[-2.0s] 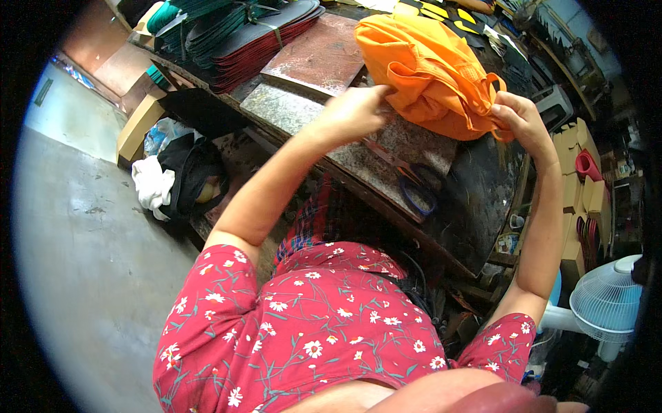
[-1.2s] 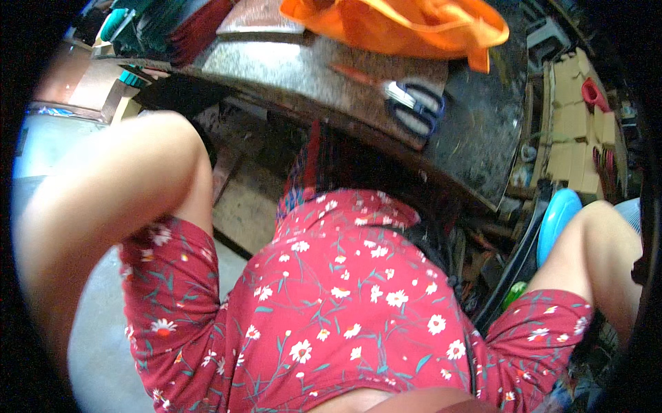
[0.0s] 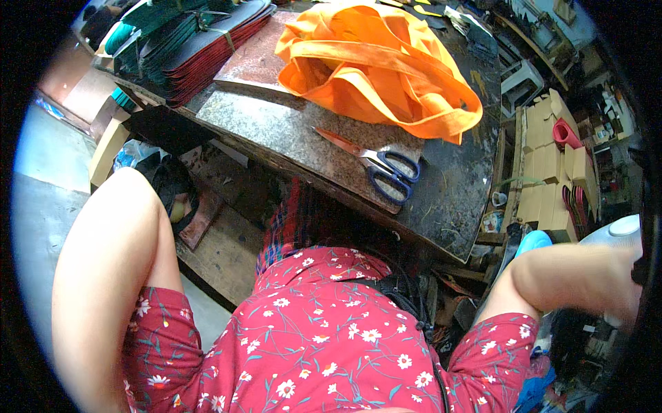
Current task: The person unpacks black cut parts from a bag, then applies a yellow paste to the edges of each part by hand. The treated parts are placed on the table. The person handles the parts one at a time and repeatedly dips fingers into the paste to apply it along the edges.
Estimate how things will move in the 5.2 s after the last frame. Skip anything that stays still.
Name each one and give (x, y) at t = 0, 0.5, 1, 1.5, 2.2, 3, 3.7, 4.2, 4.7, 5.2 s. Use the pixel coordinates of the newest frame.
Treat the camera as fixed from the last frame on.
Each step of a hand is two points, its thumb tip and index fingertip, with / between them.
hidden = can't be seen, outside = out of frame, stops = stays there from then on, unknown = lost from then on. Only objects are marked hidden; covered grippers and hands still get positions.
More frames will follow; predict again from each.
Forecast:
orange tote bag: (378, 68) (375, 52) (391, 69) (369, 73) (457, 113) (431, 125) (442, 97) (410, 137) (415, 138) (426, 143)
yellow plastic bag: hidden hidden hidden hidden (438, 91) (438, 91) (445, 133) (454, 112) (464, 104) (480, 126)
left hand: (289, 131)/(321, 92) (356, 114)/(365, 100) (355, 223)/(345, 196) (275, 178)/(249, 134) (395, 49)/(440, 28) (358, 82)/(420, 42) (391, 103)/(412, 55) (346, 65)/(361, 44) (363, 67)/(369, 40) (426, 88)/(416, 56)
right hand: (595, 131)/(606, 83) (409, 127)/(400, 111) (533, 188)/(518, 167) (416, 110)/(413, 95) (571, 115)/(559, 86) (467, 113)/(464, 89) (447, 123)/(438, 100) (508, 105)/(498, 90) (516, 105)/(510, 93) (465, 134)/(493, 94)

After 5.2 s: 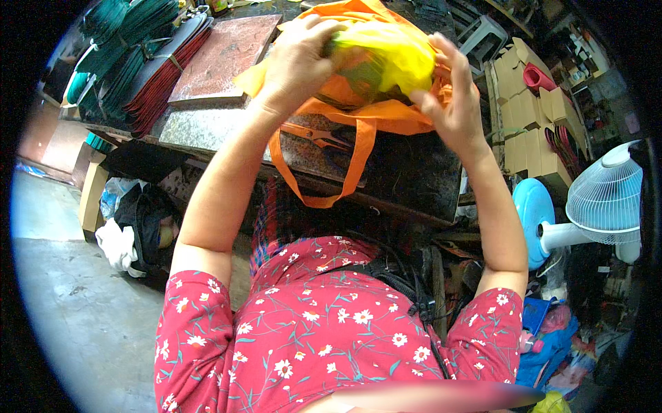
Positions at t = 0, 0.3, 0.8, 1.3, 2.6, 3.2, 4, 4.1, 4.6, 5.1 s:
orange tote bag: (372, 108) (383, 98) (401, 103) (390, 40) (394, 34) (368, 52) (368, 52) (380, 34) (359, 44) (354, 41)
yellow plastic bag: (381, 62) (354, 50) (348, 60) (329, 64) (344, 107) (334, 108) (363, 118) (373, 125) (337, 114) (347, 129)
left hand: (363, 55)/(346, 27) (308, 36)/(306, 27) (322, 83)/(325, 14) (348, 116)/(368, 90) (375, 72)/(385, 51) (383, 162)/(375, 145) (372, 88)/(379, 47) (374, 101)/(379, 55) (383, 150)/(397, 141) (380, 102)/(367, 85)
right hand: (416, 91)/(433, 43) (429, 122)/(422, 81) (433, 116)/(427, 104) (436, 95)/(442, 86) (394, 88)/(394, 79) (430, 154)/(443, 140) (431, 117)/(434, 114) (445, 94)/(436, 111) (383, 91)/(365, 77) (422, 128)/(395, 72)

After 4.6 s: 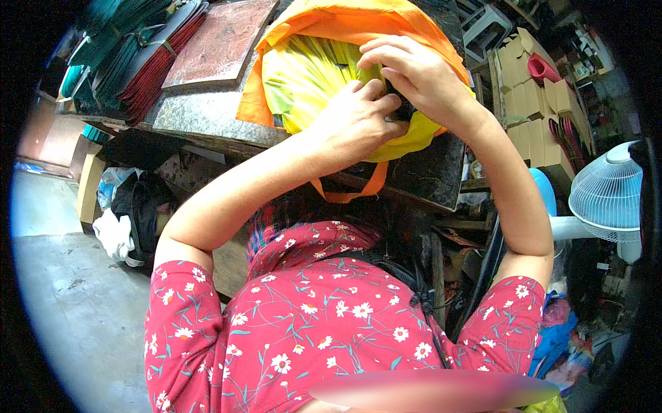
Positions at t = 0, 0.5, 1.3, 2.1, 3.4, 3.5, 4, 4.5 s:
orange tote bag: (357, 21) (353, 19) (381, 27) (445, 54) (341, 1) outside (432, 50) (368, 11)
yellow plastic bag: (331, 88) (354, 108) (365, 111) (346, 103) (354, 100) (356, 88) (354, 103) (357, 84)
thick stack of black cut parts: (399, 103) (399, 103) (443, 89) (407, 81) (388, 33) (384, 10) (353, 14) (166, 55)
left hand: (382, 133)/(397, 123) (380, 83)/(367, 67) (443, 106)/(422, 68) (423, 79)/(425, 55) (365, 30)/(364, 19) (352, 14)/(356, 14) (306, 37)/outside (101, 83)/(122, 61)
right hand: (383, 72)/(364, 57) (424, 112)/(396, 54) (440, 97)/(444, 72) (409, 121)/(416, 119) (438, 71)/(454, 51) (427, 77)/(442, 59) (423, 83)/(425, 80) (431, 84)/(429, 77)

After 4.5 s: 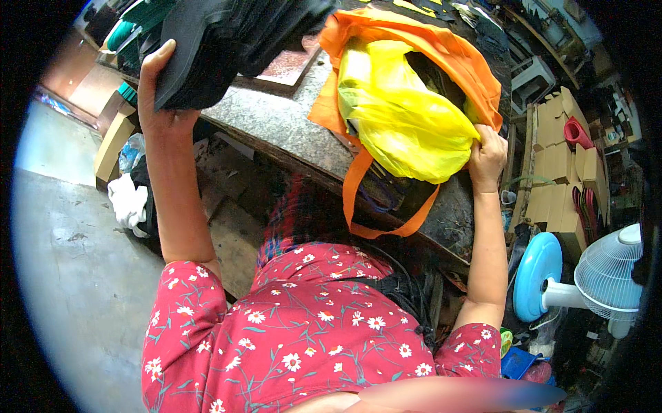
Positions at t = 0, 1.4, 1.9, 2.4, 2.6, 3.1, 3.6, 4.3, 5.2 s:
orange tote bag: (434, 52) (444, 42) (432, 40) (442, 48) (449, 50) (428, 50) (380, 36) (380, 36) (406, 65)
yellow plastic bag: (405, 119) (407, 131) (427, 139) (439, 157) (438, 150) (443, 154) (447, 151) (447, 151) (443, 159)
thick stack of black cut parts: (233, 43) (285, 56) stops
stack of black cut parts: hidden hidden (459, 80) (470, 85) (450, 77) (506, 100) (535, 81) (323, 140) (294, 21)
left hand: (156, 51)/(183, 34) (410, 86)/(412, 28) (402, 86)/(409, 41) (421, 104)/(426, 47) (431, 84)/(414, 35) (421, 88)/(407, 51) (468, 105)/(459, 63) (302, 167)/(332, 121) (297, 14)/outside
right hand: (474, 135)/(474, 128) (430, 100)/(456, 67) (470, 80)/(483, 71) (469, 91)/(488, 75) (439, 95)/(446, 54) (507, 118)/(508, 104) (531, 103)/(546, 84) (337, 226)/(321, 199) (415, 89)/(409, 77)

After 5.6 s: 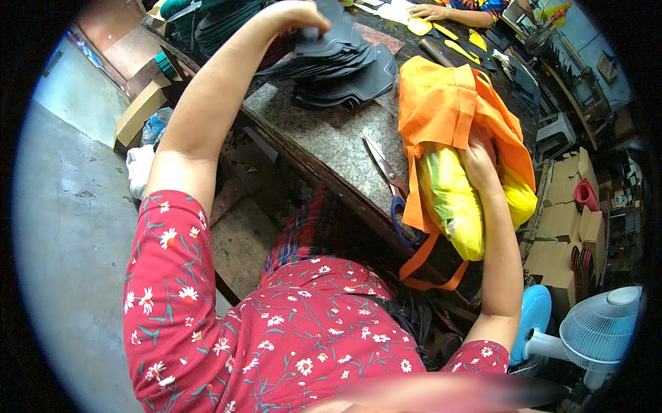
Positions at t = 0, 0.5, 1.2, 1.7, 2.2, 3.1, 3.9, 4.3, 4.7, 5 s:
orange tote bag: (450, 105) (449, 132) (491, 121) (482, 104) (494, 127) (464, 105) (474, 101) (475, 96) (469, 121) (467, 118)
yellow plastic bag: (460, 198) (472, 196) (444, 195) (459, 198) (465, 198) (461, 195) (455, 194) (455, 199) (445, 227) (446, 230)
stack of black cut parts: (329, 43) (312, 49) stops
black cut part: hidden hidden hidden hidden (534, 133) hidden (312, 36) stops
left hand: (322, 32)/(310, 29) (474, 109)/(486, 85) (453, 124)/(454, 103) (437, 119)/(452, 98) (474, 111)/(487, 81) (413, 43)/(409, 17) (453, 134)/(447, 90) (449, 141)/(451, 89) (443, 179)/(460, 126) (439, 181)/(462, 122)
right hand: (452, 132)/(449, 118) (513, 116)/(499, 107) (474, 205)/(470, 183) (486, 151)/(494, 131) (569, 160)/(566, 135) (533, 155)/(522, 144) (469, 149)/(473, 115) (488, 143)/(487, 121) (490, 201)/(489, 166) (487, 187)/(490, 150)

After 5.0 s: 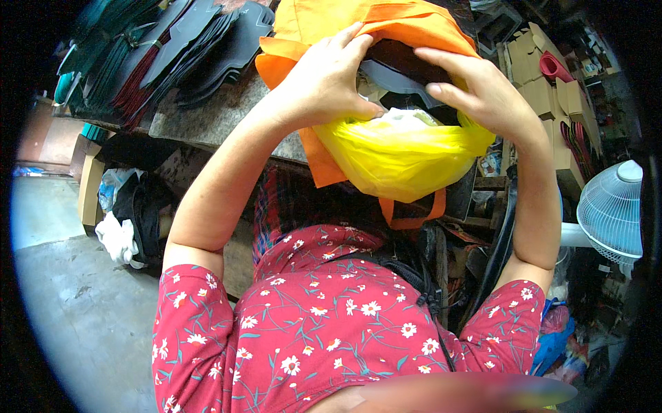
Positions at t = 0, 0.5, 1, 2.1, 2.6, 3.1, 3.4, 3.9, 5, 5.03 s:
orange tote bag: (372, 26) (370, 28) (374, 26) (328, 23) (328, 23) (376, 32) (396, 21) (376, 17) (419, 37) (420, 37)
yellow plastic bag: (403, 155) (403, 148) (404, 149) (394, 163) (394, 163) (396, 139) (396, 132) (396, 136) (384, 146) (384, 147)
thin bunch of black cut parts: hidden (440, 60) (441, 60) (492, 103) (157, 33) (175, 46) stops
left hand: (372, 105)/(370, 32) (367, 109)/(380, 42) (359, 105)/(386, 67) (393, 56)/(416, 84) (174, 24)/(176, 4) (307, 20)/outside (395, 63)/(379, 29) (390, 88)/(383, 36) (352, 41)/(370, 0) (352, 42)/(376, 0)
right hand: (430, 90)/(416, 47) (440, 78)/(442, 70) (433, 75)/(432, 62) (457, 86)/(457, 57) (399, 97)/(371, 75) (466, 81)/(449, 74) (430, 102)/(433, 60) (455, 69)/(446, 59) (440, 194)/(440, 149) (441, 197)/(443, 153)

